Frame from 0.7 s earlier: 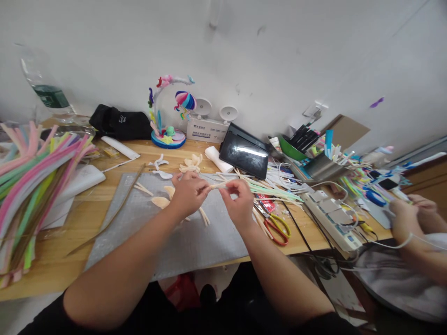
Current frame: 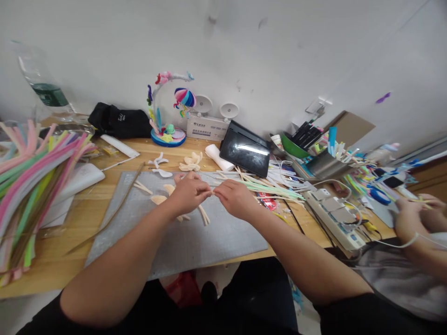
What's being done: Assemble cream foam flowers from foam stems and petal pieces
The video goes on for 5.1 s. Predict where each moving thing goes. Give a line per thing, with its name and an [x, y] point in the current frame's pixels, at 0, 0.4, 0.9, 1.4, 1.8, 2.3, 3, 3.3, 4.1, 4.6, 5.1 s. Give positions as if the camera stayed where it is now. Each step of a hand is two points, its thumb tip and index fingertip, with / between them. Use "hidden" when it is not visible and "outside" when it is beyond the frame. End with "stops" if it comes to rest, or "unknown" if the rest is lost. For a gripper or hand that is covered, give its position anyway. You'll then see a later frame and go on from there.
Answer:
cream petal with stem: [212, 190] [212, 192] [196, 164] [212, 178] [218, 184] [213, 186] [212, 187] [214, 189] [213, 183] [212, 183] [207, 182]
left hand: [211, 193]/[210, 196] [209, 192]/[209, 197] [205, 176]/[208, 180] [210, 185]/[207, 195] [217, 192]/[212, 203] [216, 189]/[213, 199] [215, 190]/[213, 198] [218, 191]/[215, 201] [216, 188]/[212, 198] [209, 185]/[207, 195] [202, 181]/[202, 190]
right hand: [217, 194]/[215, 197] [213, 195]/[215, 200] [206, 182]/[205, 185] [217, 172]/[216, 180] [214, 177]/[218, 190] [215, 174]/[214, 193] [217, 175]/[213, 193] [218, 176]/[214, 194] [222, 173]/[218, 187] [220, 176]/[216, 177] [216, 183]/[215, 180]

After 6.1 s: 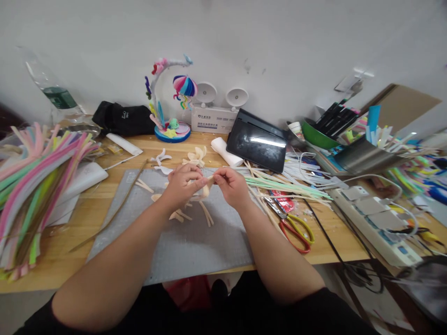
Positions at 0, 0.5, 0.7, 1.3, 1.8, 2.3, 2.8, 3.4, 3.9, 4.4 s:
cream petal with stem: [206, 187] [204, 181] [203, 175] [215, 185] hidden hidden hidden hidden hidden hidden
short cream stem: [208, 213] [208, 213] [208, 213] [214, 200] [220, 189] stops
short cream stem: [205, 214] [205, 214] [205, 214] [199, 210] [219, 191] stops
left hand: [208, 180]/[205, 187] [204, 176]/[200, 183] [197, 170]/[197, 175] [189, 168]/[191, 168] [221, 200]/[217, 193] [217, 199]/[215, 197] [212, 198]/[212, 199] stops
right hand: [215, 176]/[213, 178] [208, 180]/[203, 176] [201, 190]/[201, 190] [205, 211]/[197, 201] [221, 187]/[221, 184] [221, 186]/[224, 188] [217, 189]/[221, 189] [214, 190]/[219, 190] stops

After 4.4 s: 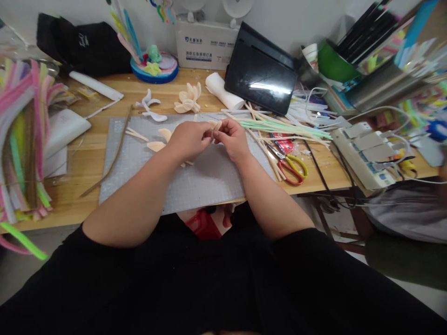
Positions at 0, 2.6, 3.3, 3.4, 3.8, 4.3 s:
short cream stem: [216, 129] [219, 131] [189, 136] [188, 138] [188, 130] [188, 125]
short cream stem: [216, 129] [217, 129] [202, 119] [201, 135] [203, 142] [204, 149]
left hand: [210, 139]/[209, 141] [207, 238]/[211, 245] [190, 115]/[191, 115] [188, 118]/[187, 110] [190, 116]/[186, 114] [187, 116]/[185, 119]
right hand: [212, 133]/[217, 132] [220, 128]/[224, 129] [197, 121]/[202, 120] [198, 126]/[202, 123] [198, 134]/[188, 126] [193, 136]/[188, 137]

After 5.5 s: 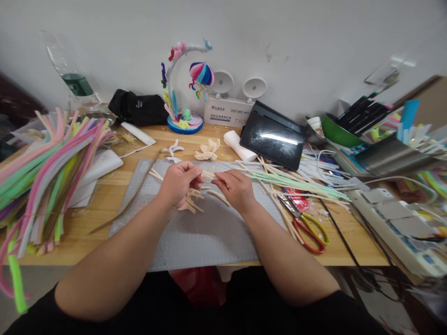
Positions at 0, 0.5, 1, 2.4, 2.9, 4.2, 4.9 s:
short cream stem: [209, 175] [213, 176] hidden [224, 200] stops
long cream stem: hidden hidden hidden [361, 217] [298, 159] [203, 170] [191, 165]
long cream stem: hidden hidden hidden [356, 210] [248, 130] [272, 156] [272, 156]
left hand: [203, 169]/[198, 174] [206, 175]/[202, 180] [183, 159]/[183, 162] [190, 164]/[193, 166] [204, 176]/[210, 173] [196, 164]/[193, 171] [177, 153]/[182, 163]
right hand: [214, 181]/[214, 177] [220, 178]/[221, 180] [249, 168]/[252, 166] [340, 189]/[335, 183] [267, 151]/[263, 147] [213, 174]/[210, 176] [201, 186]/[201, 168]

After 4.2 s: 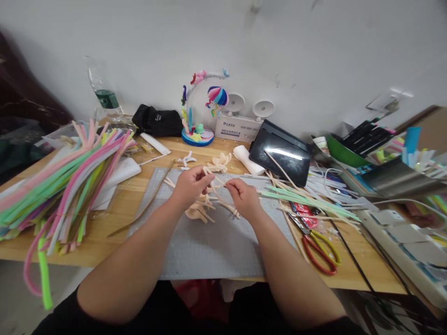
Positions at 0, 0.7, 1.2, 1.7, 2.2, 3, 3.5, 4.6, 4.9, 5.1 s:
long cream stem: [218, 181] [208, 175] [209, 176] [210, 176] [223, 178] [210, 207] [207, 214] [214, 217] [207, 213] [201, 212]
left hand: [214, 176]/[209, 182] [198, 164]/[201, 173] [199, 164]/[202, 172] [196, 163]/[200, 169] [197, 158]/[211, 175] [228, 197]/[223, 202] [227, 199]/[222, 203] [226, 195]/[217, 200] [228, 192]/[223, 197] [228, 191]/[223, 198]
right hand: [228, 186]/[223, 187] [215, 196]/[215, 179] [210, 200]/[215, 177] [223, 189]/[218, 183] [233, 188]/[223, 185] [230, 190]/[225, 184] [231, 190]/[229, 187] [228, 187]/[230, 193] stops

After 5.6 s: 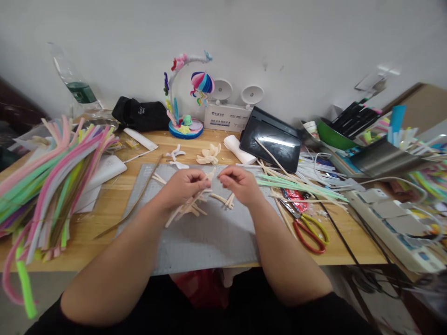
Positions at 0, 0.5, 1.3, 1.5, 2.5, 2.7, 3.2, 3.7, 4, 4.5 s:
short cream stem: [230, 200] [229, 201] [214, 176] [216, 175] hidden hidden hidden hidden hidden hidden
short cream stem: [219, 197] [219, 197] [219, 197] [219, 197] [219, 197] [213, 190] [217, 180] [215, 186] [213, 188] [208, 188]
long cream stem: [187, 203] [177, 187] [204, 171] [209, 173] [198, 187] [194, 178] [200, 188] [198, 194] [199, 194] [203, 198]
left hand: [211, 182]/[203, 189] [190, 164]/[188, 169] [206, 174]/[199, 184] [207, 178]/[201, 187] [204, 174]/[200, 183] [198, 167]/[195, 170] [206, 174]/[203, 182] [208, 176]/[202, 186] [209, 177]/[203, 185] [211, 179]/[209, 183]
right hand: [222, 176]/[221, 178] [235, 196]/[230, 199] [216, 183]/[218, 180] [215, 182]/[220, 181] [223, 175]/[222, 174] [213, 192]/[213, 187] [224, 177]/[225, 177] [220, 188]/[217, 189] [219, 189]/[214, 190] [213, 193]/[206, 196]

